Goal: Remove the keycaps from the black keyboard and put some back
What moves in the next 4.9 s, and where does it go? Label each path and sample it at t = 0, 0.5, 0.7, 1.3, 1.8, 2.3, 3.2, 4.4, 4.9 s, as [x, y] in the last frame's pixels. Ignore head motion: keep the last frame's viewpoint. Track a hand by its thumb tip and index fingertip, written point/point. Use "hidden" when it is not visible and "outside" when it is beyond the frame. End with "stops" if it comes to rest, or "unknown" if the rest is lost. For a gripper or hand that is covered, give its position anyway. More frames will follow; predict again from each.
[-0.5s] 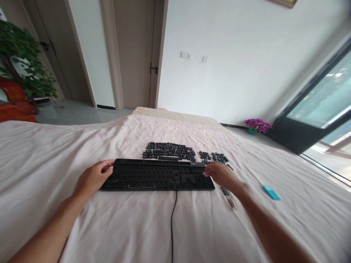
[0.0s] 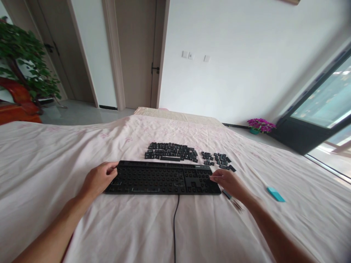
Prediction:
pink cleaning cloth: [212, 178] [179, 166] [191, 167] [162, 167] [159, 163] [164, 166] [139, 165] hidden hidden
right hand: [212, 176]/[213, 178] [182, 164]/[180, 166] [193, 167]/[191, 168] [166, 164]/[162, 166] [160, 161]/[158, 163] [169, 164]/[164, 166] [139, 162]/[138, 164] [203, 167]/[199, 169] [217, 179]/[212, 180]

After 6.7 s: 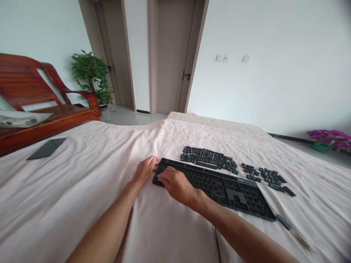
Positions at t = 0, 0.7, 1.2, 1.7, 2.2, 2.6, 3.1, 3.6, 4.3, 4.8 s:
left hand: [155, 160]/[160, 160] [155, 159]/[159, 160] [157, 160]/[161, 161] [159, 165]/[161, 159] stops
right hand: [162, 178]/[157, 180] [157, 175]/[153, 180] [162, 165]/[158, 168] [192, 172]/[185, 174] [225, 172]/[219, 174] [235, 189]/[225, 190] [247, 186]/[240, 187] [242, 186]/[234, 186] [246, 189]/[237, 189] [249, 192]/[241, 192]

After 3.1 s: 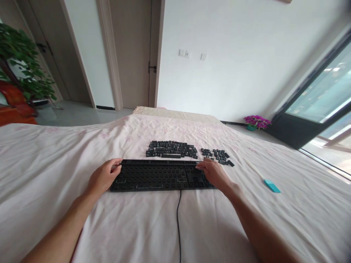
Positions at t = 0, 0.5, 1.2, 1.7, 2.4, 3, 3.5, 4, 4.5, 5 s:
pink cleaning cloth: hidden hidden hidden hidden [175, 176] [165, 182] hidden hidden hidden hidden
right hand: [202, 166]/[197, 168] [198, 168]/[192, 169] [201, 169]/[195, 171] [203, 171]/[198, 173] [181, 175]/[176, 178] [171, 180]/[165, 185] [177, 179]/[171, 185] [175, 171]/[168, 175] [175, 170]/[168, 174] [170, 169]/[162, 172]

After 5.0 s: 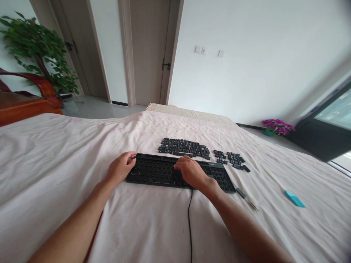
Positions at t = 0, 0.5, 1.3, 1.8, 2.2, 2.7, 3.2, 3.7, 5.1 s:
pink cleaning cloth: hidden [172, 167] hidden hidden hidden hidden hidden [214, 167] [223, 176]
right hand: [183, 167]/[175, 170] [175, 164]/[170, 167] [171, 165]/[164, 168] [160, 164]/[152, 167] [152, 165]/[144, 169] [156, 170]/[148, 173] [210, 167]/[202, 167] [223, 171]/[213, 170] [230, 177]/[221, 178]

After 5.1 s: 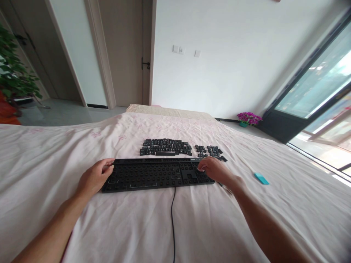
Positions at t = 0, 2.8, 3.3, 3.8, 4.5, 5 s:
pink cleaning cloth: [201, 169] [252, 174] [257, 177] [262, 179] stops
right hand: [209, 169]/[201, 171] [259, 160]/[255, 163] unknown

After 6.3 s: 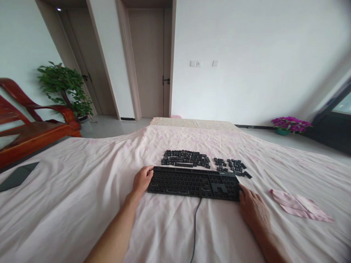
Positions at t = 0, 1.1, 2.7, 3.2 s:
right hand: [242, 193]/[240, 185] [244, 192]/[241, 183] [281, 208]/[270, 195] [283, 203]/[273, 194]

